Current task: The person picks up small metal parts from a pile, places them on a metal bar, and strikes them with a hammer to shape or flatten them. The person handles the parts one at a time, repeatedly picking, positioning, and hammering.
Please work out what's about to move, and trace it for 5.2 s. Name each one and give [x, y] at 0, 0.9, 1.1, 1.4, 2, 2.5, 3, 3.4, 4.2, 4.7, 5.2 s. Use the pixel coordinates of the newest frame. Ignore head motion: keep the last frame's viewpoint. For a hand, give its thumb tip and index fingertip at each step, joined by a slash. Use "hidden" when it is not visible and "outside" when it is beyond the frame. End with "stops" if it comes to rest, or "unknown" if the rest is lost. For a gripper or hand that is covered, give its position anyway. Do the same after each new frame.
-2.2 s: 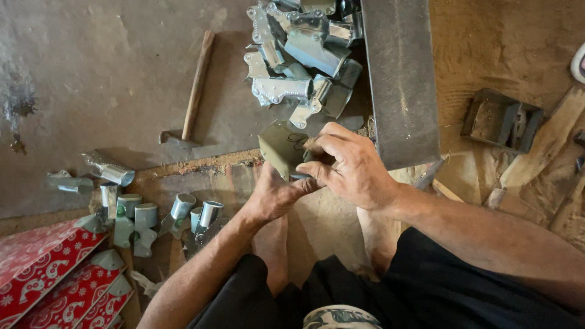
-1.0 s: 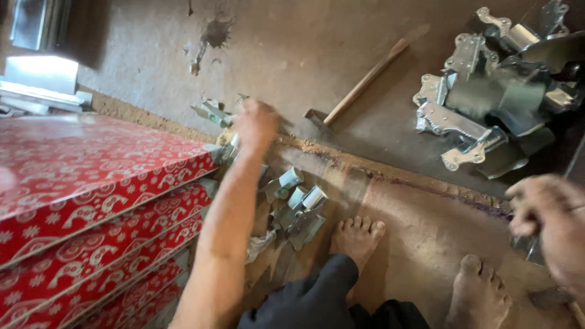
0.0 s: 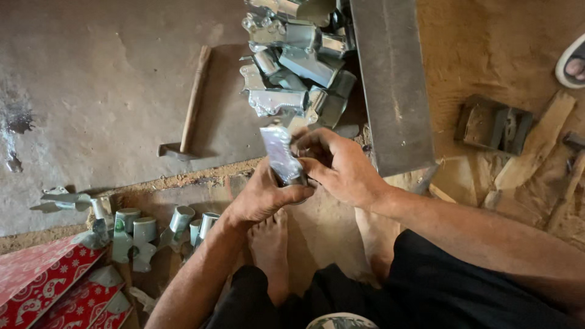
folded sheet-metal part: [282, 155] [320, 177] [282, 166] [283, 64] stops
folded sheet-metal part: [99, 218] [99, 218] [99, 218] [99, 218] [18, 163] [283, 157] [307, 167] [295, 175] [380, 145] [340, 35] [340, 35]
folded sheet-metal part: [62, 200] [62, 200] [62, 200] [62, 200] [62, 200] [62, 200] [62, 200] [62, 200] [61, 199] [107, 148] [311, 161]
left hand: [313, 194]/[317, 167] [302, 186]/[306, 158] [305, 191]/[305, 164] [127, 170]/[120, 154] outside [313, 191]/[309, 173] [290, 180]/[291, 154] [296, 186]/[291, 164] [65, 178]/[58, 191] [118, 150]/[87, 139] [307, 202]/[308, 149]
right hand: [299, 165]/[300, 148] [315, 171]/[315, 184] [313, 167]/[309, 179] [345, 118]/[340, 130] [335, 139]/[338, 144] [296, 159]/[307, 145] [314, 172]/[308, 158] [305, 174]/[298, 178] [366, 121]/[370, 131] [356, 141]/[357, 145] [312, 148]/[306, 143]

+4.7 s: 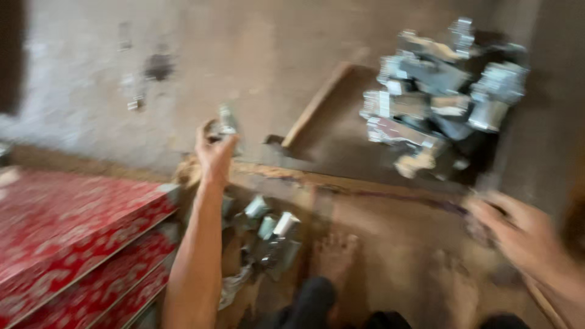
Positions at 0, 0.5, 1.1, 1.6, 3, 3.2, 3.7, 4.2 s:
folded sheet-metal part: [224, 123] [441, 214] [429, 198] [448, 223] [465, 92] stops
folded sheet-metal part: [250, 212] [250, 212] [250, 212] [250, 212] [409, 192] [414, 199] [450, 229] [428, 153]
left hand: [239, 130]/[216, 111] [442, 259]/[449, 203] [442, 233]/[441, 200] [434, 239]/[444, 209] [430, 239]/[434, 208] [439, 242]/[446, 217] [418, 233]/[460, 205] [406, 214]/[401, 166]
right hand: [474, 206]/[468, 210] [451, 203]/[437, 193] [455, 223]/[452, 204] [447, 222]/[433, 230] [438, 217]/[440, 207] [438, 221]/[443, 218] [441, 247]/[441, 223] [465, 162]/[461, 176]

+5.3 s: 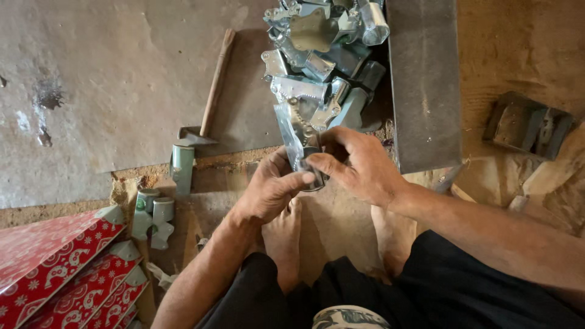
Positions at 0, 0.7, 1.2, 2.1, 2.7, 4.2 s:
folded sheet-metal part: [298, 142] [339, 169] [294, 126] [312, 37] stops
folded sheet-metal part: [183, 167] [183, 167] [183, 167] [291, 131] [325, 143] [317, 130]
folded sheet-metal part: [162, 221] [162, 221] [162, 221] [162, 221] [162, 221] [205, 179]
left hand: [310, 174]/[312, 152] [312, 174]/[327, 137] [296, 166]/[290, 125] [307, 165]/[307, 138] [306, 163]/[308, 135] [170, 167]/[187, 157]
right hand: [310, 162]/[317, 148] [342, 182]/[341, 149] [332, 132]/[325, 138] [316, 140]/[318, 128] [332, 156]/[327, 138] [311, 153]/[306, 143]

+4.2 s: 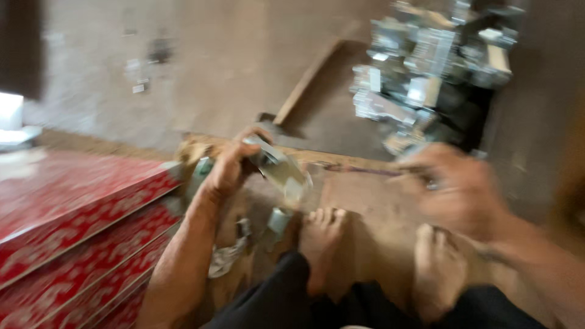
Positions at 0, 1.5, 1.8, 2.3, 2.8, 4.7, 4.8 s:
folded sheet-metal part: [413, 157] [451, 177] stops
folded sheet-metal part: [279, 169] [389, 196] [341, 111] [301, 120] stops
folded sheet-metal part: [277, 225] [277, 225] [277, 225] [294, 189] [390, 221] [325, 69] [325, 69]
folded sheet-metal part: [200, 174] [200, 174] [200, 174] [200, 174] [200, 174] [244, 159] [295, 179]
left hand: [254, 148]/[269, 144] [383, 213]/[391, 187] [353, 155]/[344, 123] [294, 186]/[286, 164] [373, 241]/[389, 223] [287, 157]/[297, 158] [298, 152]/[313, 155]
right hand: [399, 178]/[396, 166] [400, 197]/[387, 201] [418, 149]/[391, 171] [406, 183]/[399, 189] [400, 186]/[397, 176] [369, 199]/[363, 173] [354, 210]/[343, 179]

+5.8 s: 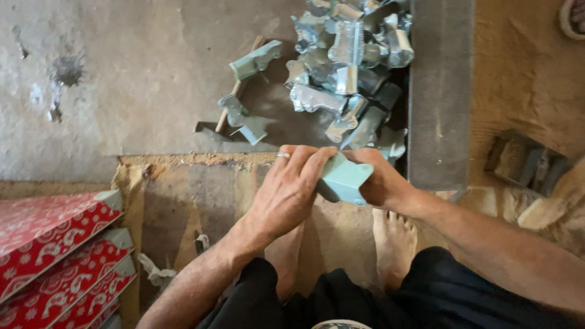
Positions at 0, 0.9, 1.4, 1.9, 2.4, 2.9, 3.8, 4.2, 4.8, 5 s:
folded sheet-metal part: [393, 144] [393, 144] [393, 144] [393, 144] [393, 144] [393, 144] [375, 153] [355, 171] [367, 156] [374, 165]
folded sheet-metal part: [344, 179] [264, 122] stops
left hand: [310, 181]/[328, 147] [223, 273]/[186, 250] [180, 263]/[173, 254] [252, 186]/[242, 169] [433, 217]/[434, 193] [331, 219]/[335, 206] [379, 157]/[362, 136] [346, 167]/[335, 160] [366, 183]/[356, 161] [382, 181]/[368, 153]
right hand: [335, 177]/[330, 174] [375, 204]/[377, 209] [394, 200]/[395, 200] [498, 269]/[494, 253] [497, 258]/[492, 250] [449, 283]/[454, 264] [537, 192]/[549, 171] [501, 156]/[493, 149] [556, 170]/[548, 172] [541, 166]/[534, 167]

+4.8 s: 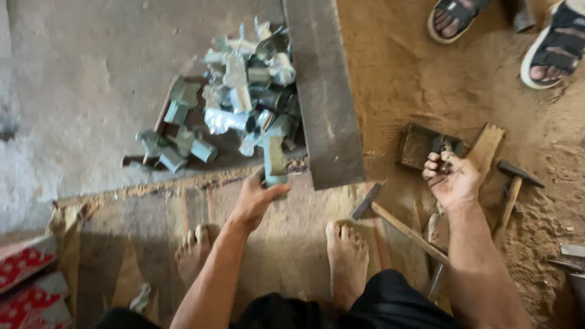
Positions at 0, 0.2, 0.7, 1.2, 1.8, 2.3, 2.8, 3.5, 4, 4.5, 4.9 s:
folded sheet-metal part: [274, 160] [284, 167] [291, 178] [295, 177] [303, 179] [303, 179] [303, 179] [303, 179] [299, 173] [315, 162] [287, 181]
wooden-handled hammer: [398, 225] [398, 225] [398, 225] [380, 212] [375, 230] [356, 193] [365, 199] [355, 191] [350, 186] [366, 177] [355, 216]
left hand: [287, 187]/[280, 169] [304, 184]/[289, 161] [309, 191]/[297, 174] [308, 190]/[304, 177] [312, 192]/[310, 179] [313, 190]/[310, 180] [312, 190]/[309, 179] [311, 187]/[308, 176] [303, 179]/[294, 162] [326, 176]/[317, 149] [282, 194]/[282, 171]
right hand: [451, 149]/[445, 152] [438, 148]/[432, 149] [329, 180]/[328, 176] [381, 212]/[393, 201] [387, 248]/[396, 255] [369, 221]/[385, 225] [370, 219]/[383, 221] [371, 215]/[380, 220] [360, 210]/[372, 206] [375, 203]/[386, 205] [359, 241]/[365, 235]

